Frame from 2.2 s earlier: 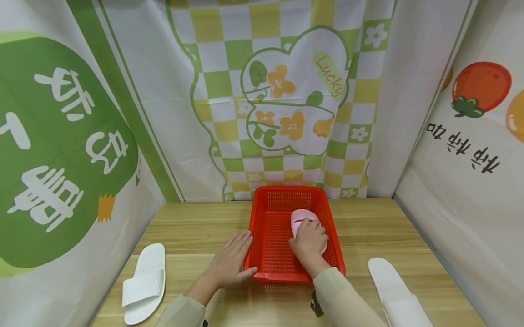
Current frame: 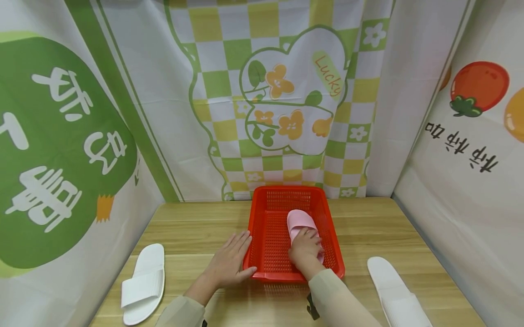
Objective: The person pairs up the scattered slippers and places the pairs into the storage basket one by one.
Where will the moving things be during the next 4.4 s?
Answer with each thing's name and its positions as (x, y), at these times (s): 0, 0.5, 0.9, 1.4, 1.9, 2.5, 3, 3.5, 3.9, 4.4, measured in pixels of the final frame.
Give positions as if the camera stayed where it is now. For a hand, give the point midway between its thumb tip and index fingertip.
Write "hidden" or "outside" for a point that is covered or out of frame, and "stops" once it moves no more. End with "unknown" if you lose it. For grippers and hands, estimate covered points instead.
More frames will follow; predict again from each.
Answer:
right hand: (290, 237) (290, 236) (290, 235) (288, 229) (291, 221) (299, 219) (316, 227) (341, 239) (358, 245) (375, 254)

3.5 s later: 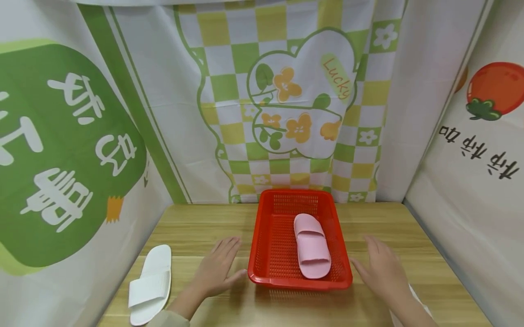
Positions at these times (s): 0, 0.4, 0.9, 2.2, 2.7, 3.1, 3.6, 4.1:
left hand: (238, 252) (217, 250) (185, 255) (150, 283) (148, 282) stops
right hand: (349, 246) (367, 252) (385, 262) (392, 303) (393, 304) (393, 306) (395, 311) (396, 311)

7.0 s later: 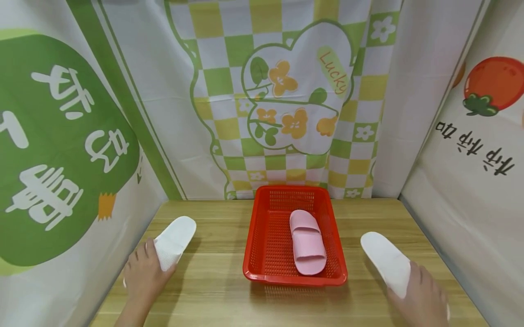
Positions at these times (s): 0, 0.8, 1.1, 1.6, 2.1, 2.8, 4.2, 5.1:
white slipper: (161, 252) (167, 243) (175, 237) (184, 230) (196, 225) (217, 224) (244, 228) (257, 234)
white slipper: (400, 273) (395, 254) (393, 245) (391, 236) (387, 232) (378, 225) (351, 223) (335, 227)
left hand: (159, 251) (163, 243) (170, 237) (179, 230) (190, 226) (209, 222) (236, 228) (245, 232)
right hand: (390, 274) (385, 254) (383, 247) (382, 238) (378, 233) (371, 224) (346, 228) (333, 232)

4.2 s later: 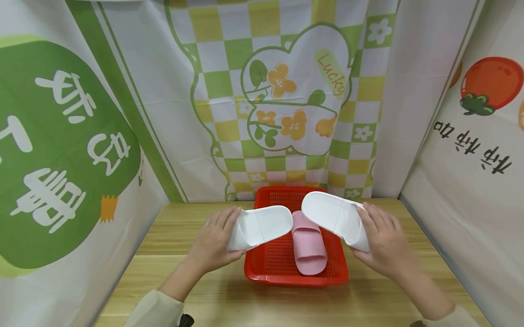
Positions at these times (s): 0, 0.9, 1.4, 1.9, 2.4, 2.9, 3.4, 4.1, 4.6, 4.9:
white slipper: (245, 229) (258, 235) (263, 236) (265, 237) (268, 237) (268, 238) (267, 239) (270, 240) stops
white slipper: (350, 223) (335, 226) (331, 229) (328, 233) (325, 235) (323, 236) (319, 236) (317, 238) (315, 240) (313, 241)
left hand: (237, 228) (245, 233) (249, 234) (251, 235) (255, 235) (259, 235) (263, 235) (266, 236) stops
right hand: (346, 227) (333, 231) (330, 235) (326, 237) (324, 239) (321, 240) (318, 239) (313, 241) (310, 243) (308, 244)

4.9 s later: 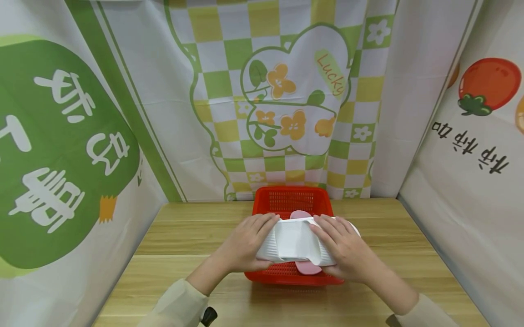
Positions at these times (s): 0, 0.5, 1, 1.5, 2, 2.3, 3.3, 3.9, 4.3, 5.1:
white slipper: (272, 241) (275, 242) (277, 243) (278, 243) stops
white slipper: (313, 241) (311, 241) (309, 243) (307, 244) (306, 244) stops
left hand: (269, 237) (272, 238) (275, 239) (277, 240) (276, 240) (275, 240) (278, 242) (278, 241) (280, 244) (278, 240)
right hand: (307, 243) (302, 244) (300, 245) (293, 245) stops

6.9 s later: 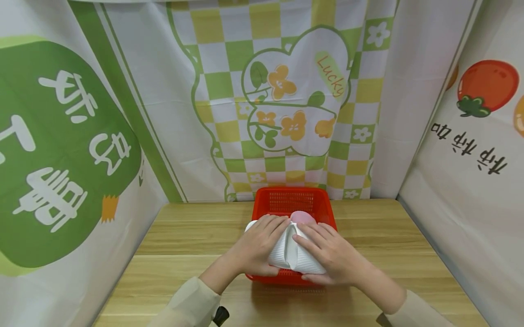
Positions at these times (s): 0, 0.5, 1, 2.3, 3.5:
white slipper: (280, 247) (281, 247) (282, 247) (281, 244) (281, 228)
left hand: (279, 241) (281, 242) (281, 241) (278, 239) (268, 235)
right hand: (290, 253) (289, 252) (288, 252) (288, 250) (293, 241)

